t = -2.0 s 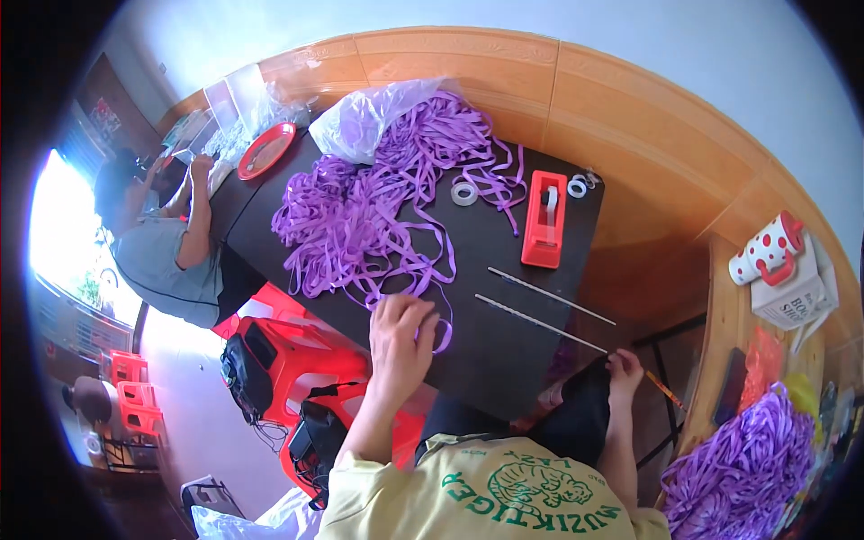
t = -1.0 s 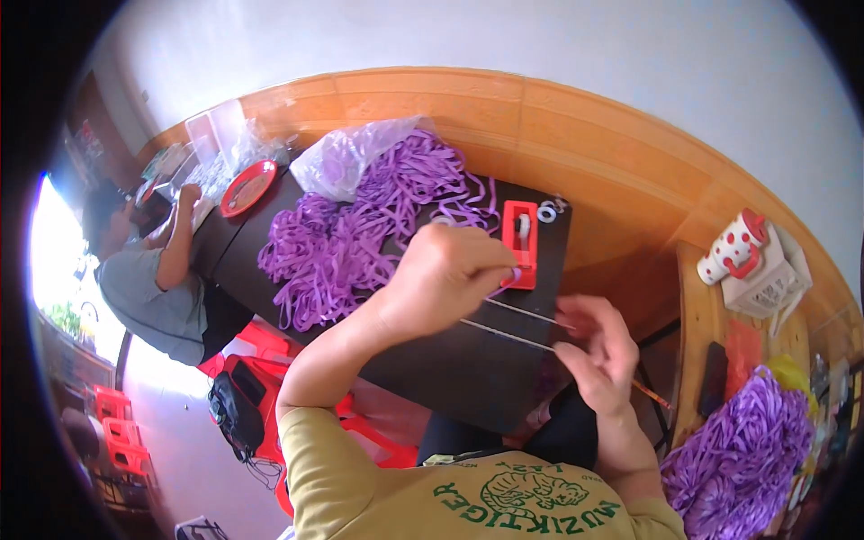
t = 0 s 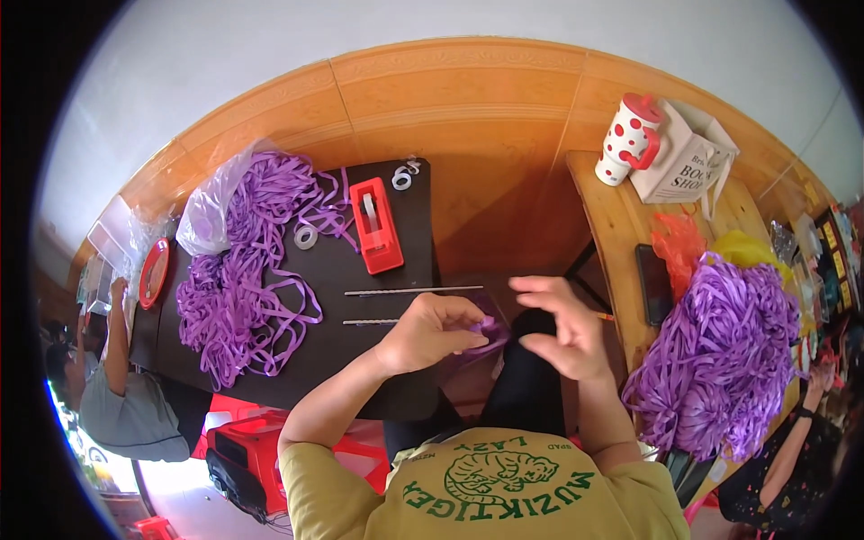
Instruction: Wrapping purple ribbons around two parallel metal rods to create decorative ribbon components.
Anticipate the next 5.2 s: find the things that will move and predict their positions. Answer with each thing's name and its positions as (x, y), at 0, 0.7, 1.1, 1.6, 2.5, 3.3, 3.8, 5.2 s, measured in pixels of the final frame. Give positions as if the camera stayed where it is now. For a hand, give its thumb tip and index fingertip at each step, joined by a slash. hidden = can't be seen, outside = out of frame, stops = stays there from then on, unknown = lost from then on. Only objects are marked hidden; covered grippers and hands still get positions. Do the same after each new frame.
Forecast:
purple ribbon strip: (483, 335) (492, 311) (484, 311) (486, 320) (484, 325) (501, 340) (497, 324) (475, 319)
left hand: (481, 339)/(488, 326) (482, 319)/(487, 311) (471, 299)/(485, 304) (477, 318)/(485, 313) (479, 327)/(479, 321) (493, 351)/(505, 350) (497, 343)/(503, 338) (478, 344)/(483, 343)
right hand: (530, 338)/(527, 298) (502, 320)/(497, 300) (509, 301)/(505, 291) (499, 316)/(493, 309) (494, 324)/(495, 317) (521, 325)/(517, 313) (511, 296)/(506, 285) (469, 299)/(464, 295)

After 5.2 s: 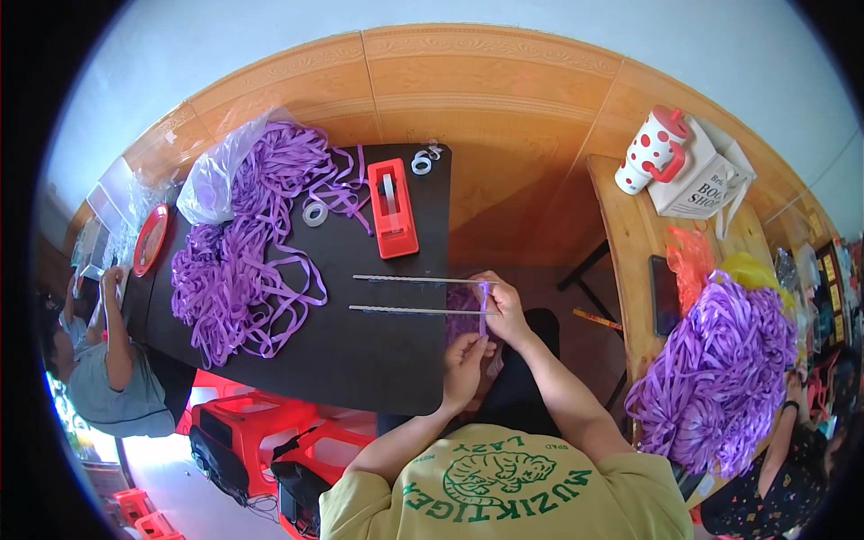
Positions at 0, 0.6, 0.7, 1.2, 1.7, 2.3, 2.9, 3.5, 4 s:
purple ribbon strip: (483, 313) (481, 323) (479, 320) (465, 310) (463, 313) (469, 318) stops
left hand: (485, 339)/(489, 339) (482, 336)/(477, 324) (480, 334)/(472, 317) (472, 333)/(466, 318) (468, 352)/(461, 344) (468, 357)/(464, 355) (470, 362)/(466, 362) (471, 361)/(468, 357) (470, 356)/(469, 348)
right hand: (479, 292)/(474, 288) (480, 356)/(476, 353) (479, 359)/(475, 357) (470, 351)/(465, 352) (466, 347)/(461, 347) (472, 353)/(471, 350) (471, 342)/(470, 342) (467, 349)/(464, 348) (468, 348)/(463, 345)

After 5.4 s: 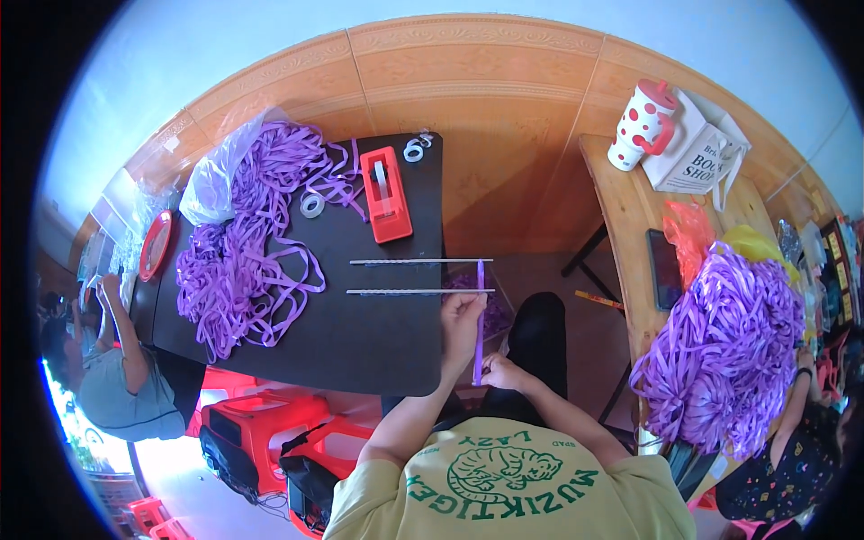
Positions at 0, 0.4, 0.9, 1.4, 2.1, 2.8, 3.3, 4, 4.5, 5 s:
purple ribbon strip: (479, 324) (481, 332) (485, 293) (481, 285) (482, 259) (479, 283) (476, 280) (481, 300) stops
left hand: (483, 298)/(481, 298) (481, 297)/(484, 292) (485, 307)/(494, 306) (481, 321)/(491, 327) (508, 360)/(516, 354) (481, 280)/(486, 274) (476, 291)/(485, 288) (481, 304)/(489, 300) (481, 329)/(491, 332) (484, 346)/(494, 354)
right hand: (480, 381)/(477, 377) (479, 406)/(482, 402) (501, 369)/(498, 366) (488, 315)/(481, 298) (473, 228)/(472, 229) (481, 313)/(478, 312) (493, 322)/(492, 314) (479, 367)/(477, 359) (501, 316)/(493, 303) (488, 329)/(481, 322)

